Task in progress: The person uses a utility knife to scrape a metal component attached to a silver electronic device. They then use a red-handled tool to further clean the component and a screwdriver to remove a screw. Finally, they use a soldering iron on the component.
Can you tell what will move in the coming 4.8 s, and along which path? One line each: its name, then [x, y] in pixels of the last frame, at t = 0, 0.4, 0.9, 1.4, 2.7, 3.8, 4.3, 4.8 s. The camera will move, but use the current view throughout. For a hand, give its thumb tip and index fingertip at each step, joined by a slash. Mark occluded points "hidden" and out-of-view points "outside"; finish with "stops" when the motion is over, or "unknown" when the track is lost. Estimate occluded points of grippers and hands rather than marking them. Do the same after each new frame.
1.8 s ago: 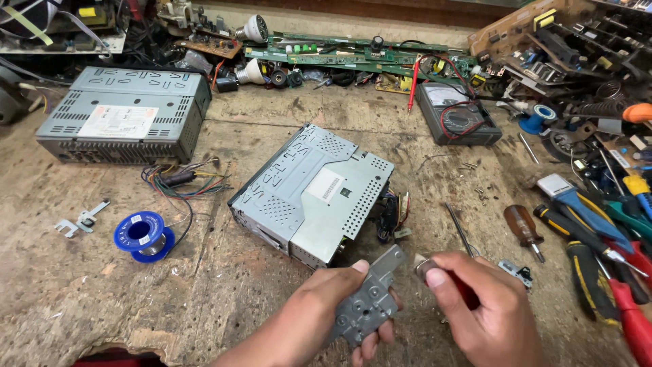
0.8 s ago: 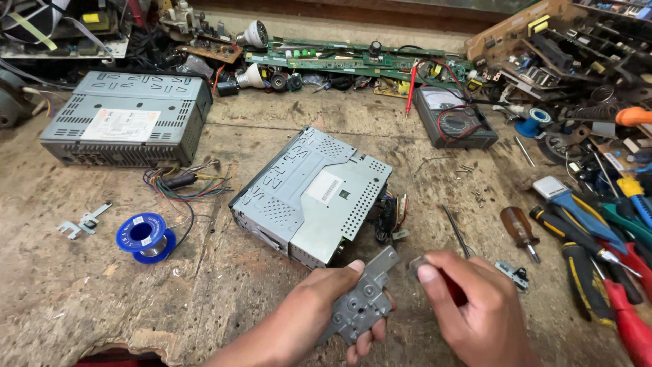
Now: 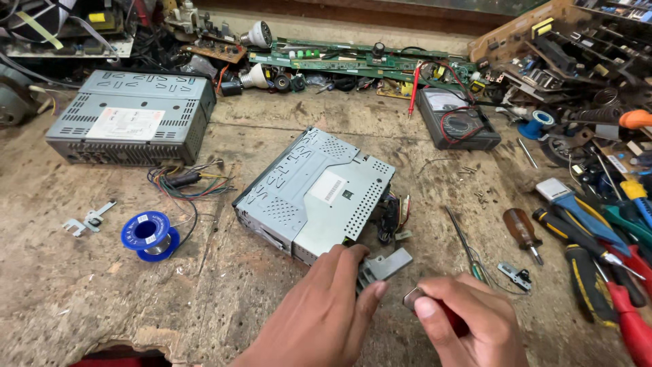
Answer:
grey metal heat sink: [373, 272] [378, 274] [376, 263] [380, 263] [383, 289] [383, 293] [379, 291] [381, 286]
red utility knife: [449, 318] [444, 316] [447, 313] [453, 301] [466, 316] [458, 311] [449, 315] [446, 319]
left hand: [382, 289]/[369, 252] [396, 297]/[366, 236] [380, 277]/[361, 233] [381, 278]/[363, 233] [382, 304]/[378, 253] [377, 302]/[380, 259] [375, 300]/[378, 256] [378, 299]/[373, 250]
right hand: [424, 305]/[416, 294] [419, 297]/[412, 292] [419, 293]/[415, 291] [426, 282]/[422, 282] [439, 309]/[432, 311] [425, 298]/[426, 295] [420, 299]/[421, 298] [417, 299]/[418, 301]

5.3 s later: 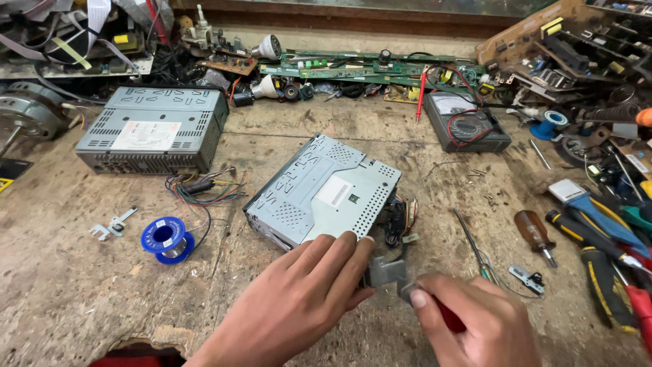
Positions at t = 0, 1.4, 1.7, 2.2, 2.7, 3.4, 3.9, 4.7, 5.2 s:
grey metal heat sink: [375, 273] [378, 272] [377, 272] [379, 274] [373, 269] [372, 259] stops
red utility knife: [447, 316] [463, 294] [469, 290] [466, 295] [455, 302] [436, 300] [445, 282] [440, 294] [434, 294]
left hand: [379, 291]/[367, 242] [380, 287]/[369, 242] [379, 289]/[368, 240] [383, 293]/[371, 242] [373, 289]/[362, 238] [380, 275]/[361, 228] [381, 270]/[363, 225] stops
right hand: [420, 294]/[417, 292] [435, 277]/[439, 276] [443, 271]/[445, 266] [438, 273]/[439, 265] [427, 285]/[427, 273] [448, 282]/[428, 281] [428, 275]/[429, 249] [416, 282]/[423, 265] [409, 284]/[420, 264]

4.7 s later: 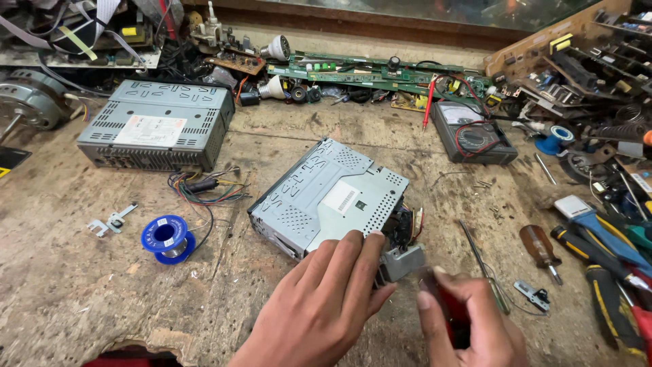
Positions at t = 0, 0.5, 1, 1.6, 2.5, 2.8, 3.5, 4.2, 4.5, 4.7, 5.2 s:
grey metal heat sink: [389, 266] [389, 267] [384, 263] [388, 266] [387, 267] [387, 269] [387, 268] [386, 271] [385, 271] [386, 271] [383, 291]
red utility knife: [451, 307] [445, 307] [467, 305] [459, 298] [452, 300] [459, 295] [452, 303] [448, 316] [446, 313] [449, 316] [476, 305]
left hand: [396, 284]/[376, 235] [398, 284]/[377, 236] [391, 280]/[370, 231] [395, 287]/[373, 236] [394, 284]/[374, 238] [394, 288]/[373, 239] [393, 287]/[373, 238] [393, 289]/[372, 239] [395, 288]/[373, 238] [395, 290]/[373, 240] [386, 311]/[378, 257]
right hand: [426, 293]/[434, 277] [419, 295]/[431, 275] [444, 291]/[457, 275] [432, 284]/[445, 267] [425, 291]/[435, 272] [433, 286]/[445, 268] [425, 294]/[436, 274] [420, 299]/[433, 284] [418, 296]/[428, 274] [420, 298]/[430, 282] [447, 297]/[451, 275]

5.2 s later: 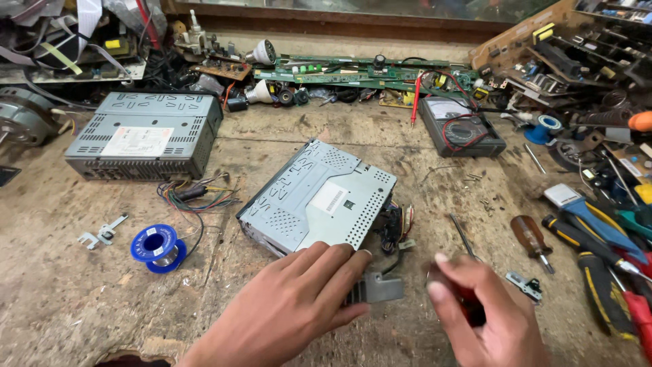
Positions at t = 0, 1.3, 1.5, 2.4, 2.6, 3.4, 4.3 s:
grey metal heat sink: [369, 290] [364, 301] [364, 303] [364, 295] [368, 292] [359, 268] [365, 271]
red utility knife: [464, 300] [436, 325] [443, 319] [433, 323] [481, 282] [440, 312] [436, 291]
left hand: [373, 309]/[363, 256] [364, 317]/[360, 269] [364, 318]/[360, 268] [365, 313]/[361, 263] [372, 310]/[358, 256] [370, 284]/[344, 237] [377, 289]/[349, 241]
right hand: [435, 292]/[439, 270] [408, 317]/[411, 302] [414, 308]/[415, 288] [403, 311]/[403, 296] [454, 277]/[462, 258] [425, 315]/[436, 281] [421, 290]/[435, 262]

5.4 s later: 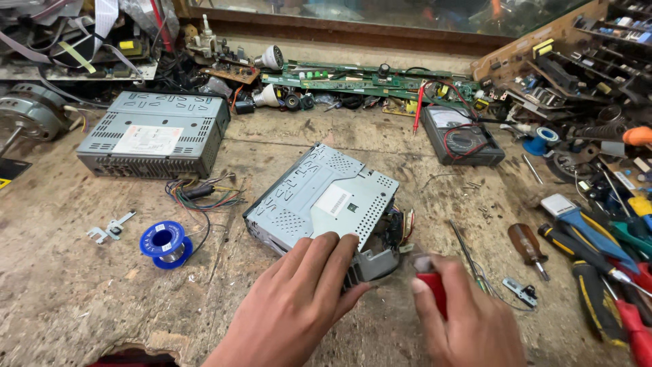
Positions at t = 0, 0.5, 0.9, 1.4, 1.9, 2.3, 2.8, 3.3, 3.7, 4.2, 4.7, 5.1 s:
grey metal heat sink: [365, 267] [364, 271] [364, 271] [364, 271] [368, 269] [370, 271] [368, 270] [368, 268] [366, 268] [372, 270] [380, 271] [381, 272]
red utility knife: [433, 290] [411, 307] [417, 315] [429, 304] [436, 292] [412, 316] [430, 301] [435, 287] [409, 315] [446, 301] [448, 303] [428, 310]
left hand: [370, 288]/[351, 239] [371, 290]/[352, 241] [371, 290]/[351, 241] [370, 290]/[351, 242] [373, 287]/[358, 240] [376, 288]/[358, 240] [374, 287]/[356, 241] [374, 288]/[356, 237] [372, 287]/[354, 236] [379, 287]/[360, 237] [386, 285]/[369, 239] [389, 290]/[371, 240]
right hand: [419, 284]/[428, 263] [404, 305]/[413, 279] [403, 311]/[419, 282] [413, 300]/[424, 278] [422, 291]/[433, 259] [397, 314]/[409, 283] [412, 301]/[426, 268] [422, 287]/[433, 264] [394, 314]/[411, 283] [455, 282]/[428, 282] [457, 282]/[433, 287] [433, 288]/[410, 292]

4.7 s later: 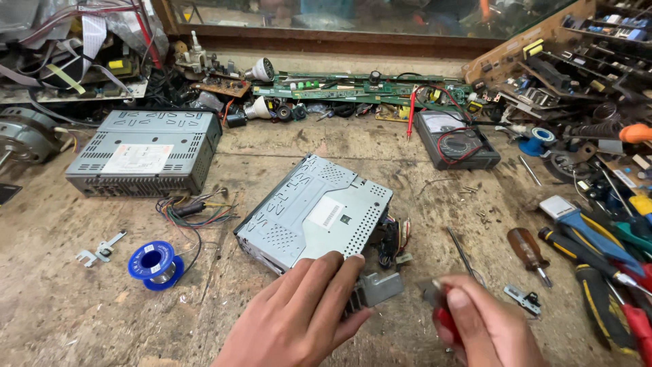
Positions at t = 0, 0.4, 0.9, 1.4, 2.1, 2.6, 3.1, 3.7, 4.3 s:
red utility knife: [444, 317] [424, 325] [437, 324] [448, 301] [426, 323] [429, 328] [444, 313] [428, 325] [424, 325]
right hand: [452, 296]/[429, 300] [428, 302]/[405, 306] [443, 301]/[414, 306] [457, 278]/[436, 283] [428, 297]/[407, 309] [431, 302]/[411, 320] [451, 287]/[423, 295] [437, 298]/[413, 313] [429, 300]/[409, 312]

